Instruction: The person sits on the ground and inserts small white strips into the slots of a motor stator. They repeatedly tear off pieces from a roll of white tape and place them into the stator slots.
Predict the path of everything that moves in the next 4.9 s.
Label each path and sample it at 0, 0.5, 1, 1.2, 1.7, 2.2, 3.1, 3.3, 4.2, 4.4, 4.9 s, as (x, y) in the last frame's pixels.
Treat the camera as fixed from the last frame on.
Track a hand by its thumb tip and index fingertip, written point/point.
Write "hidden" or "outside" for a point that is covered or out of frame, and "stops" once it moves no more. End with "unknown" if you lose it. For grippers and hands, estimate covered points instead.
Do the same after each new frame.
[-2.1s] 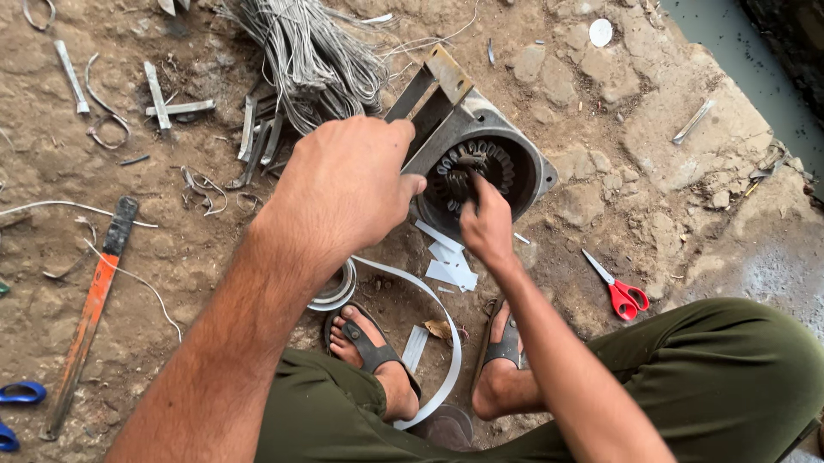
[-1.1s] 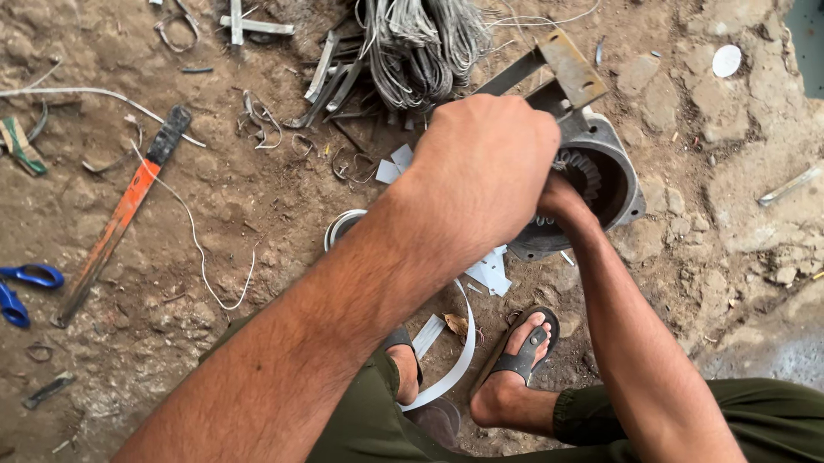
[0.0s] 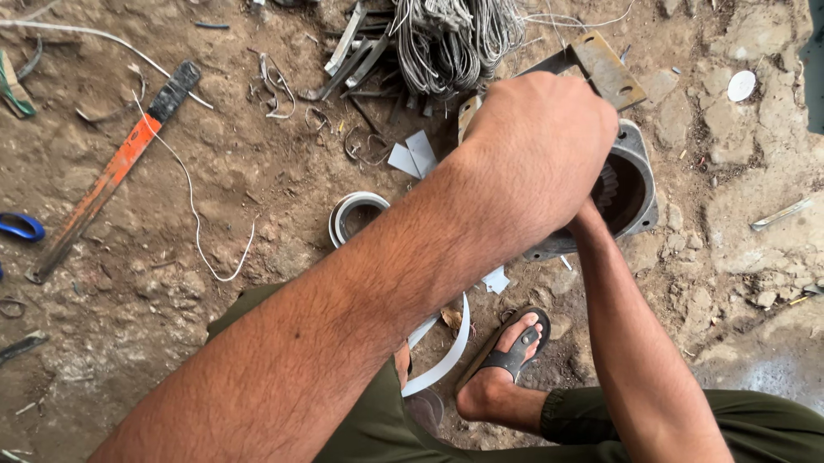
left hand: (561, 176)/(546, 140) (569, 167)/(553, 144) (563, 189)/(551, 154) (563, 189)/(550, 151) (561, 188)/(548, 149) (560, 183)/(544, 145) (579, 178)/(547, 144) (584, 178)/(552, 150) (575, 177)/(549, 149) (570, 176)/(545, 149) (564, 171)/(540, 144)
right hand: (528, 171)/(535, 160) (532, 199)/(544, 187) (516, 219)/(539, 217) (528, 217)/(540, 222) (516, 217)/(539, 222) (524, 211)/(542, 220) (558, 205)/(553, 176) (546, 198)/(543, 183) (541, 186)/(539, 187) stops

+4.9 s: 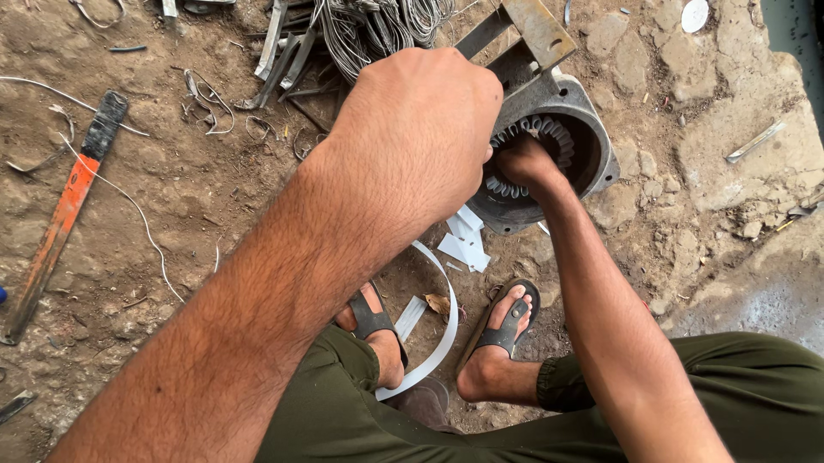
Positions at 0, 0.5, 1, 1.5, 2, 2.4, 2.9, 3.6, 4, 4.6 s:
small white insulation strip: (458, 250) (458, 250) (458, 250) (458, 250) (459, 251) (461, 243) (466, 231) (491, 304) (510, 295) (507, 296)
left hand: (480, 148)/(451, 124) (486, 152)/(457, 122) (470, 141)/(460, 120) (461, 161)/(464, 131) (472, 145)/(463, 127) (497, 178)/(466, 137) (514, 172)/(477, 135) (525, 275)/(526, 241) (543, 298)/(560, 288) (521, 300)/(546, 302)
right hand: (494, 156)/(492, 157) (490, 155)/(486, 154) (505, 167)/(500, 141) (452, 288)/(443, 269) (455, 297)/(445, 255) (461, 287)/(445, 257) (465, 275)/(453, 264) (511, 281)/(539, 245) (556, 292)/(595, 260) (574, 295)/(613, 245)

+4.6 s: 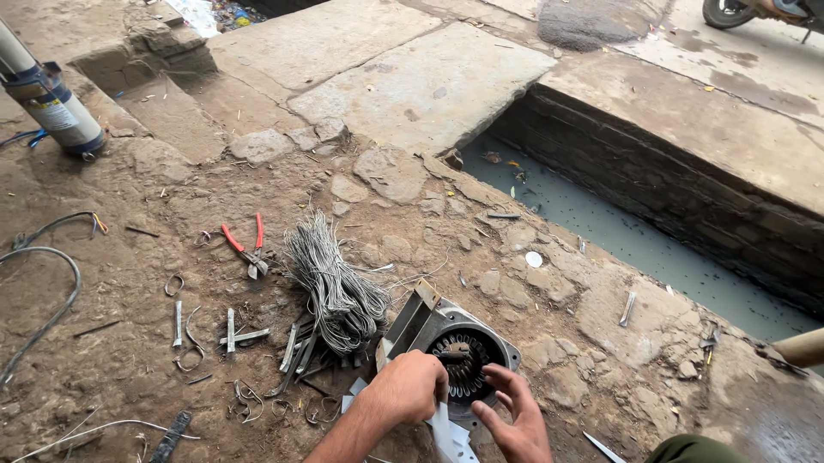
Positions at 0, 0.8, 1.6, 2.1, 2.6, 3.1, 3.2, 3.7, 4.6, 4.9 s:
small white insulation strip: (442, 430) (461, 422) (481, 418) (477, 428) (470, 406) (445, 427) (443, 422) (469, 435) (472, 400) (472, 409)
left hand: (423, 404)/(439, 403) (463, 404)/(464, 389) (464, 384)/(467, 377) (468, 389)/(472, 379) (455, 387)/(467, 368) (458, 401)/(470, 394) (460, 404)/(472, 398) (464, 404)/(463, 387) (466, 389)/(473, 374) (466, 388)/(470, 378)
right hand: (474, 410)/(482, 374) (460, 419)/(465, 417) (499, 404)/(474, 395) (481, 418)/(475, 414) (462, 428)/(472, 397) (481, 414)/(470, 408) (475, 417)/(468, 408) (469, 422)/(470, 418) (472, 431)/(471, 395) (476, 432)/(472, 397)

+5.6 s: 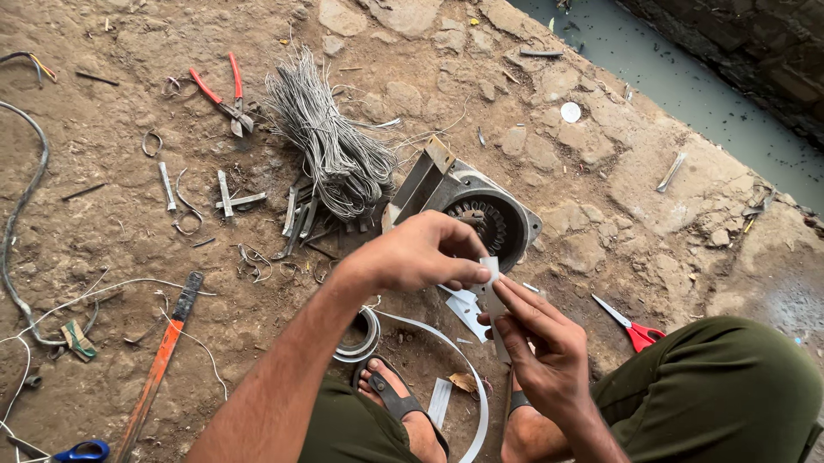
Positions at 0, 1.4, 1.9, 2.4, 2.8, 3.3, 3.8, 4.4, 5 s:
small white insulation strip: (493, 302) (457, 265) (452, 263) (456, 268) hidden hidden hidden hidden (454, 241)
left hand: (483, 278)/(483, 268) (463, 213)/(449, 205) (451, 210)/(437, 201) (441, 228)/(426, 211) (440, 236)/(418, 220) (437, 244)/(416, 233) (435, 239)/(414, 232) (435, 232)/(415, 226) (447, 231)/(430, 216)
right hand: (500, 322)/(495, 285) (458, 275)/(459, 259) (450, 269)/(451, 256) (447, 270)/(445, 267) (443, 271)/(449, 276) (433, 252)/(442, 250) (430, 248)/(441, 232) (450, 254)/(457, 254) (453, 243)/(455, 253)

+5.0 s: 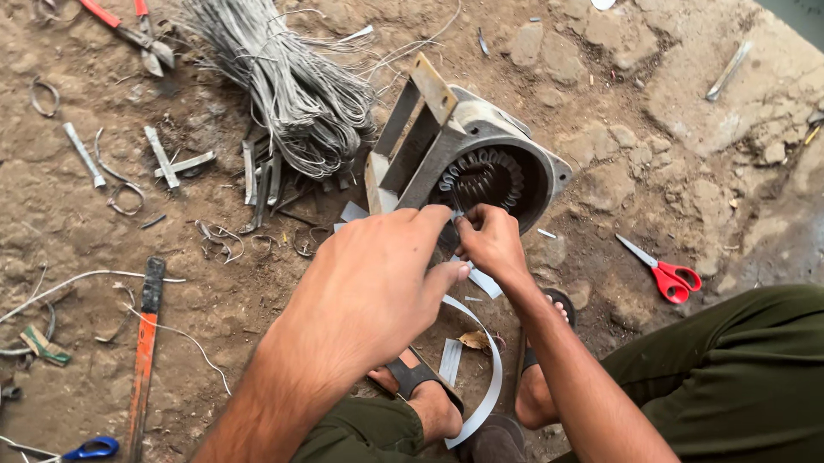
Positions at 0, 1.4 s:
left hand: (462, 273)/(433, 243) (457, 271)/(438, 223)

